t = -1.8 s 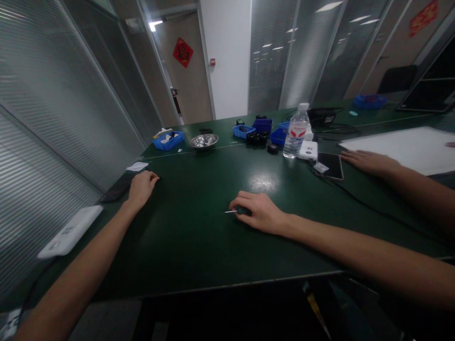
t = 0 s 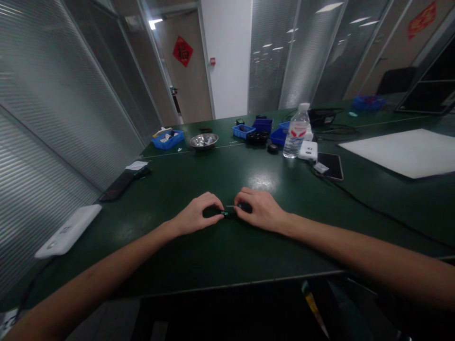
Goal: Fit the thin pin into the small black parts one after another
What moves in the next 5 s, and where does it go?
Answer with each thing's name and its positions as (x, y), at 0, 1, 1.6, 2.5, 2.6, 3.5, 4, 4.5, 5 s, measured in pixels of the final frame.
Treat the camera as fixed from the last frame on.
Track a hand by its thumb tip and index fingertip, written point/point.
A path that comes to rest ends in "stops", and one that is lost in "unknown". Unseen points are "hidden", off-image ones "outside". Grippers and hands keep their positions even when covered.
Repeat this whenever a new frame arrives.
right hand: (238, 209)/(237, 206) (237, 210)/(237, 209) (238, 212)/(237, 210) (234, 214)/(232, 212) stops

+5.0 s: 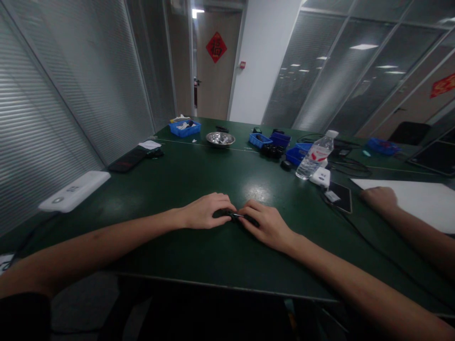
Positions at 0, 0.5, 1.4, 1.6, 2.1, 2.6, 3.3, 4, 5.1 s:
small black part: (232, 215) (231, 216) (231, 215) (231, 215) (230, 216) (230, 216) (233, 216) (231, 214) (173, 164)
left hand: (231, 221)/(238, 215) (228, 215)/(229, 215) (229, 210)/(230, 211) (229, 210)/(229, 211) (228, 208)/(229, 209) (227, 204)/(228, 207) (230, 223)/(237, 217) (230, 220)/(234, 215) (174, 166)/(171, 164)

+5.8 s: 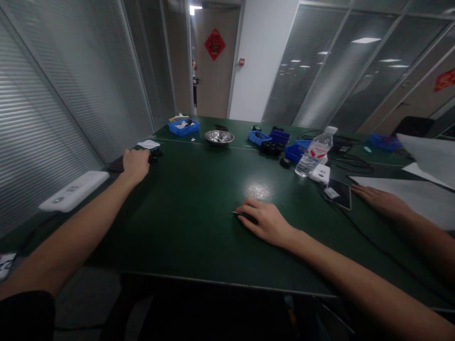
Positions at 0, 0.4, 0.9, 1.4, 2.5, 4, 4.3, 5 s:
left hand: (147, 160)/(149, 157) (148, 151)/(151, 151) (152, 149)/(154, 149) (153, 156)/(153, 154) (153, 160)/(153, 158) stops

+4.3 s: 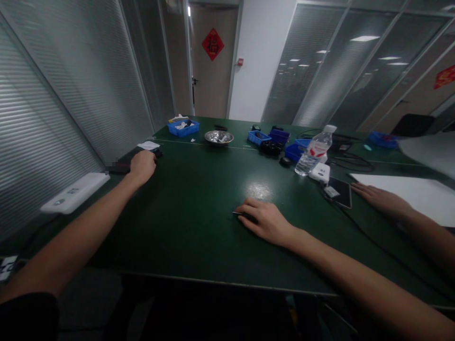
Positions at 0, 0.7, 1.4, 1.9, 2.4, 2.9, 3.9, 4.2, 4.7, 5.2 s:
small black part: hidden hidden hidden hidden hidden (152, 157) (230, 209) (232, 210) (229, 209) (228, 209)
left hand: (153, 162)/(155, 161) (154, 161)/(154, 162) (153, 160)/(155, 159) (152, 160)/(152, 160) (152, 160)/(151, 160) (152, 161)/(152, 162) (220, 211)/(231, 208) (218, 207)/(230, 209) (223, 213)/(230, 208) (222, 213)/(229, 208)

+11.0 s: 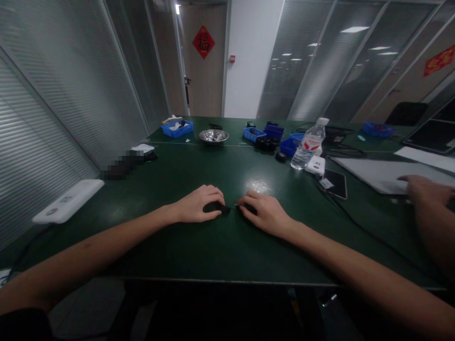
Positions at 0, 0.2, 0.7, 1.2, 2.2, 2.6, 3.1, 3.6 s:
right hand: (243, 208)/(239, 206) (243, 208)/(239, 206) (243, 208)/(239, 206) (243, 208)/(239, 206) (244, 209)/(239, 206) (241, 211)/(237, 208) (238, 215)/(233, 213) (238, 216)/(234, 214)

